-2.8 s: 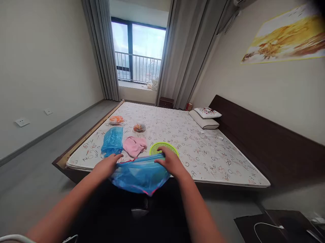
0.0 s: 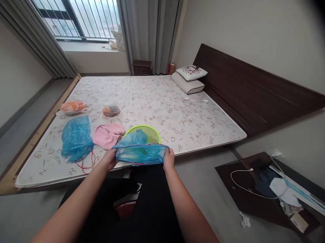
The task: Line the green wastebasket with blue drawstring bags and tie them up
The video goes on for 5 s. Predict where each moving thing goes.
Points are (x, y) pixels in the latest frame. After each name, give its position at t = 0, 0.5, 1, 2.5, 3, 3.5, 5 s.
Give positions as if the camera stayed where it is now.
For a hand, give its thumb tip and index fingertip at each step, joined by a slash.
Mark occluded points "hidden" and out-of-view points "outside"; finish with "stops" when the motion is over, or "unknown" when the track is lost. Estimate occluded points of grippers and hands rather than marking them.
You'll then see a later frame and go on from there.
blue drawstring bag: (140, 151) (142, 151) (137, 158) (139, 150) (135, 152) (133, 152) (152, 150)
green wastebasket: (142, 142) (142, 142) (137, 158) (139, 151) (134, 152) (132, 151) (155, 154)
left hand: (121, 148)/(121, 147) (124, 142)/(127, 135) (128, 136)/(128, 137) unknown
right hand: (167, 148)/(164, 150) (160, 138)/(159, 137) (158, 139)/(157, 141) (151, 160)/(152, 161) (153, 159)/(152, 158) (154, 158)/(152, 155) (151, 130)/(151, 122)

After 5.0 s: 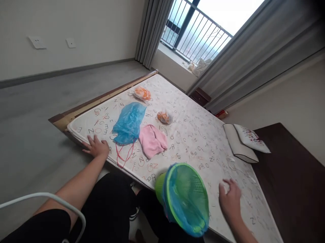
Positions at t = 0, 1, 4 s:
small clear bag of scraps: (164, 117) (162, 121) (176, 191)
right hand: (220, 184)/(222, 174) (161, 119)/(168, 123) (199, 215)/(201, 208)

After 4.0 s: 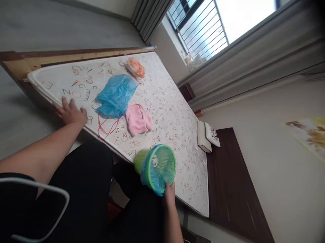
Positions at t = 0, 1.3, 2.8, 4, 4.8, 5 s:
blue drawstring bag: (158, 170) (148, 165) (151, 161) (130, 150) (134, 161) (135, 162)
green wastebasket: (156, 168) (147, 157) (150, 156) (132, 147) (132, 157) (133, 158)
left hand: (84, 110)/(71, 100) (131, 181)/(130, 169) (134, 178)/(129, 172) (133, 187)/(133, 171) (119, 190)/(127, 185) (120, 191)/(129, 184)
right hand: (166, 182)/(168, 178) (159, 183)/(161, 177) (158, 183)/(161, 174) (121, 194)/(139, 180) (161, 177)/(160, 176) (167, 177)/(165, 179)

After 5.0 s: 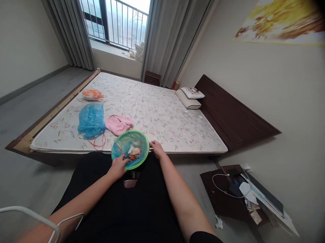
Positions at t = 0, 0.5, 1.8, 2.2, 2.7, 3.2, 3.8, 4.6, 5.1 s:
blue drawstring bag: (130, 150) (128, 150) (133, 151) (133, 151) (134, 152) (133, 152) (133, 152) (136, 147) (137, 149)
green wastebasket: (131, 150) (130, 150) (134, 151) (134, 151) (135, 152) (133, 152) (134, 152) (137, 147) (138, 148)
left hand: (126, 168)/(131, 162) (125, 169)/(130, 163) (126, 169)/(130, 164) (125, 169)/(130, 164) (123, 169)/(130, 165) (123, 169)/(130, 164) (124, 168)/(130, 164) (121, 162)/(125, 154) (122, 162)/(127, 152)
right hand: (150, 142)/(151, 144) (145, 144)/(147, 143) (152, 147)/(153, 144) (152, 145)/(153, 144) (151, 149)/(153, 147) (152, 146)/(154, 145) (152, 150)/(153, 146) (157, 146)/(158, 145) (155, 148)/(157, 150)

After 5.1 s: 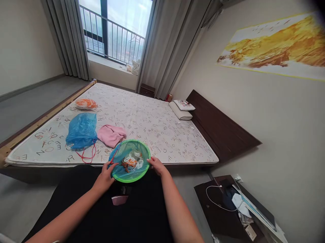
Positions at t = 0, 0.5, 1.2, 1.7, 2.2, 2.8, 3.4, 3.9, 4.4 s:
blue drawstring bag: (129, 161) (122, 164) (116, 164) (120, 158) (130, 145) (141, 142) (145, 147) (150, 148) (148, 148)
green wastebasket: (130, 161) (122, 164) (142, 145) stops
left hand: (112, 176)/(118, 165) (102, 167)/(107, 162) unknown
right hand: (148, 160)/(150, 162) (139, 162)/(142, 166) (133, 171)/(135, 172) (142, 155)/(141, 155) (153, 143)/(155, 143) (169, 126)/(172, 126) (143, 134)/(141, 133) (169, 120)/(166, 125) (170, 120)/(168, 125)

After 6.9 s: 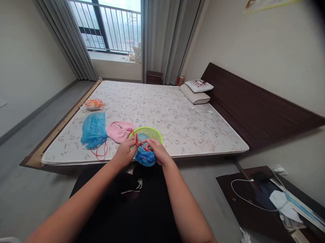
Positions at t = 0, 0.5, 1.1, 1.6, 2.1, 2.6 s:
blue drawstring bag: (145, 153) (145, 153) (141, 159) (143, 153) (143, 147) (139, 141)
left hand: (140, 143)/(142, 147) (141, 153)/(144, 155) (131, 151)/(133, 155) (133, 152)/(134, 155) (125, 144)/(131, 144) (125, 158)/(122, 150)
right hand: (146, 140)/(143, 143) (137, 135)/(135, 140) (126, 145)/(128, 144) (128, 147)/(127, 145) (155, 127)/(154, 127) (144, 128)/(144, 127)

